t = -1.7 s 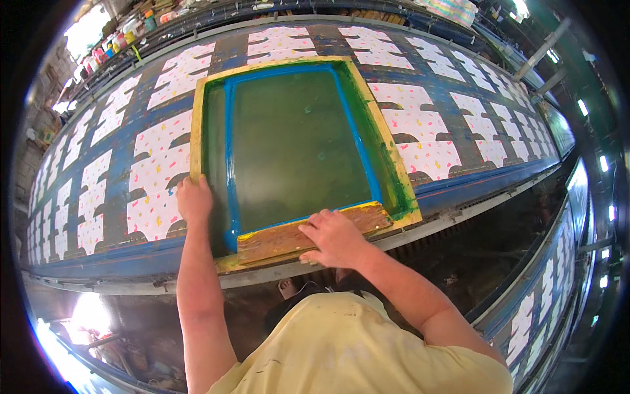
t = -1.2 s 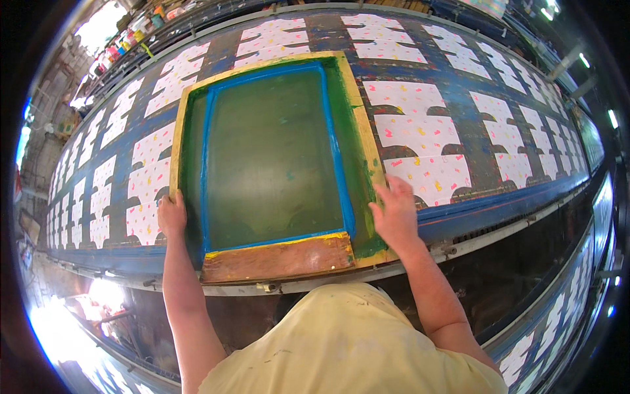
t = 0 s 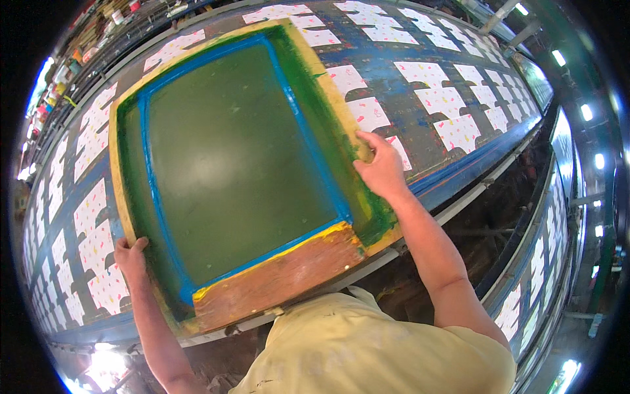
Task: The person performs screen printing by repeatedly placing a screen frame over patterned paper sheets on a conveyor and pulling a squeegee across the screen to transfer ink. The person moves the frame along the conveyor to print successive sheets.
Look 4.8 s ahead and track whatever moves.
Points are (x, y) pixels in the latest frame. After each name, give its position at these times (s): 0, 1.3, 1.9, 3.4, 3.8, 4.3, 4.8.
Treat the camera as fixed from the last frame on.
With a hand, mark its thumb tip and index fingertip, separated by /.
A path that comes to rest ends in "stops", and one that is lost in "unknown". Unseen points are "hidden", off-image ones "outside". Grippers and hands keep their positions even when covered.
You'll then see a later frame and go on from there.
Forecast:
wooden screen printing frame with green mesh: (236, 163) (328, 145) (330, 146) (325, 140) stops
wooden squeegee: (281, 279) (395, 229) (397, 227) (344, 130) (309, 70) (305, 58) (350, 138)
left hand: (141, 241)/(135, 241) (242, 210)/(229, 212) (244, 216)/(229, 198) (258, 200)/(244, 186) (255, 202)/(242, 188) (254, 206)/(241, 189) (249, 197)/(236, 184)
right hand: (357, 161)/(358, 134) (430, 152)/(431, 130) (421, 229)/(410, 211) (358, 133)/(339, 127) (318, 68)/(301, 65) (306, 62)/(298, 60) (354, 144)/(343, 139)

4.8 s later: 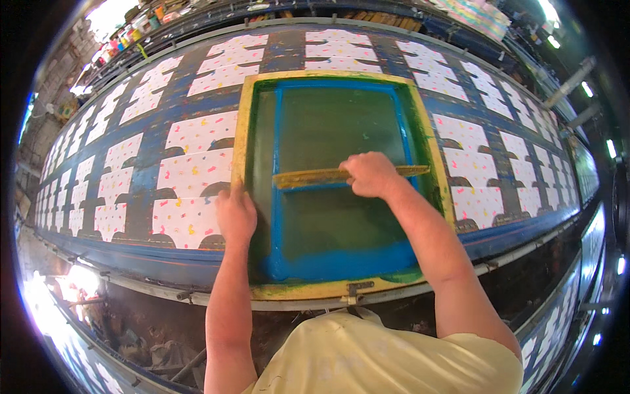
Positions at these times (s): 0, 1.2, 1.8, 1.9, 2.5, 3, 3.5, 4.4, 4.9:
wooden screen printing frame with green mesh: (340, 172) (346, 173) (350, 170) (352, 171) (438, 163) (472, 168) (475, 170) (471, 178) (470, 178)
wooden squeegee: (352, 175) (357, 274) (362, 276) (362, 278) (456, 254) (491, 246) (491, 246) (497, 239) (493, 248)
left hand: (245, 196)/(239, 181) (236, 189)/(219, 201) (234, 201)/(218, 205) (231, 200)/(218, 205) (331, 189)/(318, 189) (398, 195)/(386, 195) (399, 196)/(387, 196) (404, 202)/(394, 181) (405, 196)/(390, 177)
right hand: (354, 182)/(347, 174) (440, 203)/(445, 181) (458, 196)/(451, 186) (460, 195)/(451, 185) (503, 187)/(497, 176) (525, 190)/(517, 184) (522, 194)/(518, 185) (497, 250)/(494, 241) (495, 252)/(489, 244)

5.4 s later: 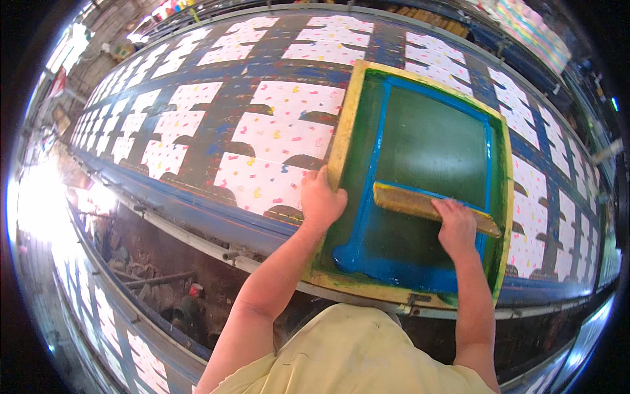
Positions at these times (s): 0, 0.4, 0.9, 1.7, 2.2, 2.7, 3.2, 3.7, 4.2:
wooden screen printing frame with green mesh: (425, 177) (425, 177) (425, 177) (425, 177) (430, 185) (436, 185) (436, 180) (492, 196) (524, 217)
wooden squeegee: (438, 209) (443, 118) (443, 97) (422, 267) (412, 283) (411, 281) (412, 285) (467, 289) (511, 296)
left hand: (338, 189)/(323, 167) (337, 184)/(321, 172) (335, 186)/(320, 173) (344, 178)/(337, 160) (339, 175)/(322, 161) (333, 172)/(312, 170) (326, 184)/(306, 169) (345, 178)/(337, 171) (441, 214)/(432, 206)
right hand: (446, 218)/(436, 202) (452, 121)/(440, 110) (445, 105)/(441, 93) (426, 273)/(420, 259) (420, 301)/(428, 280) (485, 260)/(503, 241) (493, 257)/(508, 237) (519, 251)/(531, 234) (542, 266)/(550, 252)

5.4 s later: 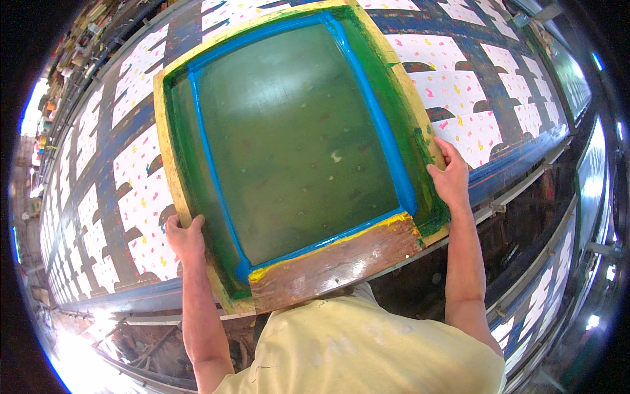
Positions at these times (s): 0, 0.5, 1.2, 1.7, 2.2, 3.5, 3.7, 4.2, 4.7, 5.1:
wooden squeegee: (337, 263) (334, 267) (337, 255) (324, 227) (272, 72) (322, 199) (334, 241) (330, 259) (333, 256) (336, 257)
left hand: (198, 218)/(187, 219) (200, 224)/(186, 209) (206, 213)/(192, 201) (212, 212)/(195, 203) (204, 210)/(191, 209) (203, 199)/(193, 203) (204, 198)/(193, 201) (196, 198)/(186, 206) (192, 203)/(182, 215) (197, 215)/(185, 215)
right hand: (432, 166)/(437, 137) (385, 252)/(375, 231) (348, 261)/(329, 251) (346, 229)/(320, 221) (287, 65)/(265, 65) (334, 204)/(318, 195) (343, 244)/(328, 234) (366, 256)/(361, 233) (419, 162)/(428, 127) (424, 159)/(430, 127)

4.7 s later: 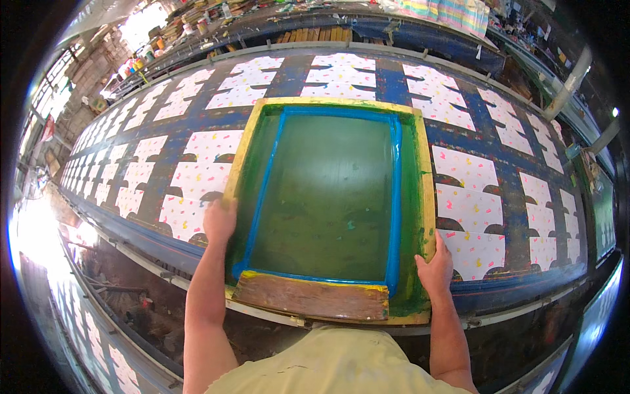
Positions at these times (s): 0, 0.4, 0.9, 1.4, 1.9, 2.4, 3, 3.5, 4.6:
wooden screen printing frame with green mesh: (330, 197) (334, 198) (377, 199) (449, 207) (467, 213) (467, 217) (472, 222) (461, 219) (461, 219)
wooden squeegee: (312, 298) (314, 300) (358, 303) (450, 306) (465, 305) (466, 305) (477, 299) (474, 300) (459, 130)
left hand: (234, 201)/(221, 205) (231, 212)/(222, 207) (246, 208)/(239, 201) (349, 227)/(335, 221) (369, 231)/(360, 226) (373, 235)/(360, 228) (383, 239)/(377, 217) (390, 231)/(377, 211) (393, 239)/(389, 221)
right hand: (418, 259)/(437, 233) (422, 257)/(437, 232) (462, 246)/(473, 223) (510, 257)/(520, 237) (518, 258)/(525, 239) (519, 259)/(527, 240) (484, 310)/(479, 297) (485, 305)/(476, 294) (464, 133)/(456, 123)

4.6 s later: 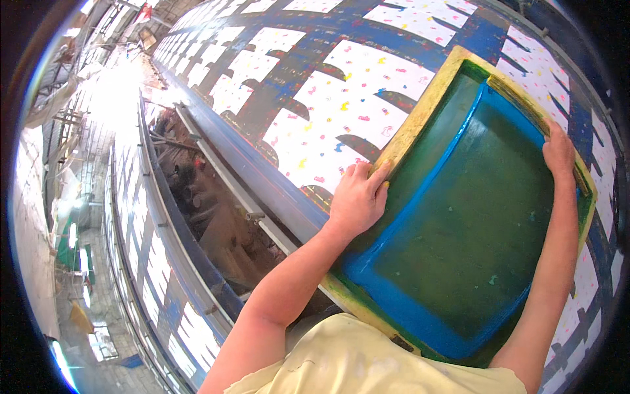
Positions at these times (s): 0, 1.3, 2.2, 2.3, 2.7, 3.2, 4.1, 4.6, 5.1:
wooden screen printing frame with green mesh: (468, 217) (468, 217) (483, 235) (483, 229) (488, 228) (528, 259) (556, 314) (554, 319) (555, 323)
wooden squeegee: (546, 128) (414, 319) (405, 312) (404, 312) (403, 318) (444, 343) (488, 382) (491, 384) (495, 387)
left hand: (380, 187)/(385, 165) (396, 174)/(393, 153) (385, 167)/(360, 157) (383, 172)/(361, 158) (373, 171)/(358, 154) (409, 178)/(401, 167) (493, 283)/(488, 275) (499, 289)/(493, 280) (491, 290)/(490, 274)
right hand: (551, 136)/(546, 117) (403, 328)/(419, 313) (508, 324)/(537, 315) (510, 324)/(539, 314) (515, 328)/(538, 317) (537, 342)/(555, 332) (545, 366)/(560, 358) (546, 366)/(561, 358) (546, 373)/(560, 368)

